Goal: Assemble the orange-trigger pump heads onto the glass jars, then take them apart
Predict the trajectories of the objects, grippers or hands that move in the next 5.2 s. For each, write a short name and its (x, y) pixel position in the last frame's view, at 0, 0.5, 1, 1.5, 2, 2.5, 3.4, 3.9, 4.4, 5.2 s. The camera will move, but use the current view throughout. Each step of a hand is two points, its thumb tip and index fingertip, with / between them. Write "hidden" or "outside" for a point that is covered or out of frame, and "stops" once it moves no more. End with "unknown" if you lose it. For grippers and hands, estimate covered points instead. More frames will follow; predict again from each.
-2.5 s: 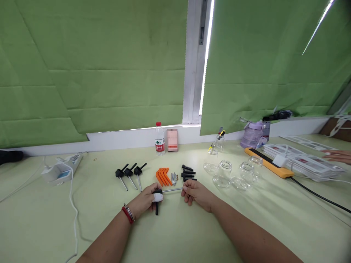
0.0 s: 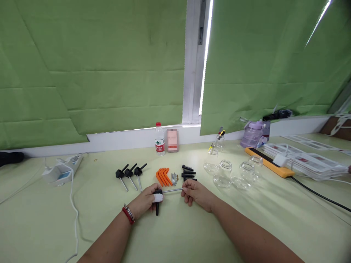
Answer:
black pump head with metal stem: (160, 193) (160, 193) (160, 193) (160, 193) (160, 192) (160, 193) (146, 182) stops
black pump head with metal stem: (138, 172) (138, 172) (138, 172) (138, 172) (138, 172) (138, 172) (138, 172) (138, 172) (133, 166) (155, 194)
left hand: (163, 197)/(163, 194) (163, 198)/(163, 194) (163, 197)/(163, 194) (163, 197)/(163, 194) (163, 197)/(163, 194) (162, 197)/(163, 195) (148, 181)/(146, 179) (139, 183)/(141, 184) (137, 177)/(132, 169) (171, 202)/(173, 196)
right hand: (183, 188)/(184, 189) (183, 186)/(184, 193) (183, 185)/(184, 192) (182, 190)/(184, 191) (183, 188)/(183, 190) (182, 189)/(185, 192) (182, 188)/(183, 192) (182, 188)/(183, 192) (181, 189)/(183, 193) (177, 206)/(171, 209)

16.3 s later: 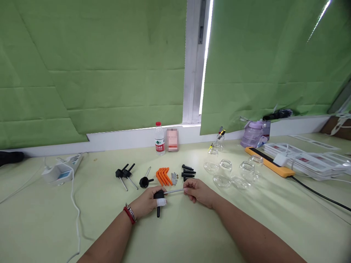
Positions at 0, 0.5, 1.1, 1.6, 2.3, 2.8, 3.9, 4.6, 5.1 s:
black pump head with metal stem: (161, 194) (161, 196) (129, 176) (137, 179) stops
black pump head with metal stem: (127, 175) (127, 175) (127, 175) (127, 175) (125, 173) (126, 165) (165, 182) (159, 196) (158, 197)
left hand: (167, 201)/(168, 196) (168, 203)/(168, 198) (134, 173)/(129, 173) (133, 176)/(135, 177) (131, 183)/(128, 178) (140, 174)/(127, 165) (157, 183)/(158, 184) (168, 198)/(167, 196) (168, 201)/(168, 199)
right hand: (184, 190)/(185, 191) (183, 190)/(185, 192) (183, 190)/(184, 192) (183, 192)/(183, 192) (183, 192)/(183, 193) (183, 192)/(183, 194) (183, 191)/(184, 203) (182, 185)/(177, 177) (181, 186)/(176, 178)

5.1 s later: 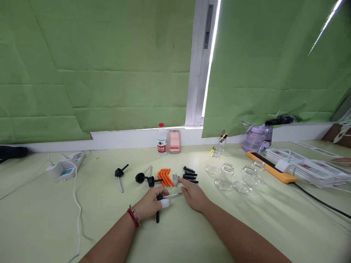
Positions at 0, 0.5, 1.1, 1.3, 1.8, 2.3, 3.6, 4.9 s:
left hand: (170, 202)/(169, 200) (165, 208)/(167, 200) (167, 203)/(167, 199) (169, 202)/(167, 198) stops
right hand: (182, 187)/(177, 179) (186, 190)/(180, 189) (190, 193)/(188, 195) (188, 189)/(188, 190) (186, 191)/(186, 188) (187, 191)/(186, 190) (185, 185)/(187, 195) (186, 189)/(187, 193)

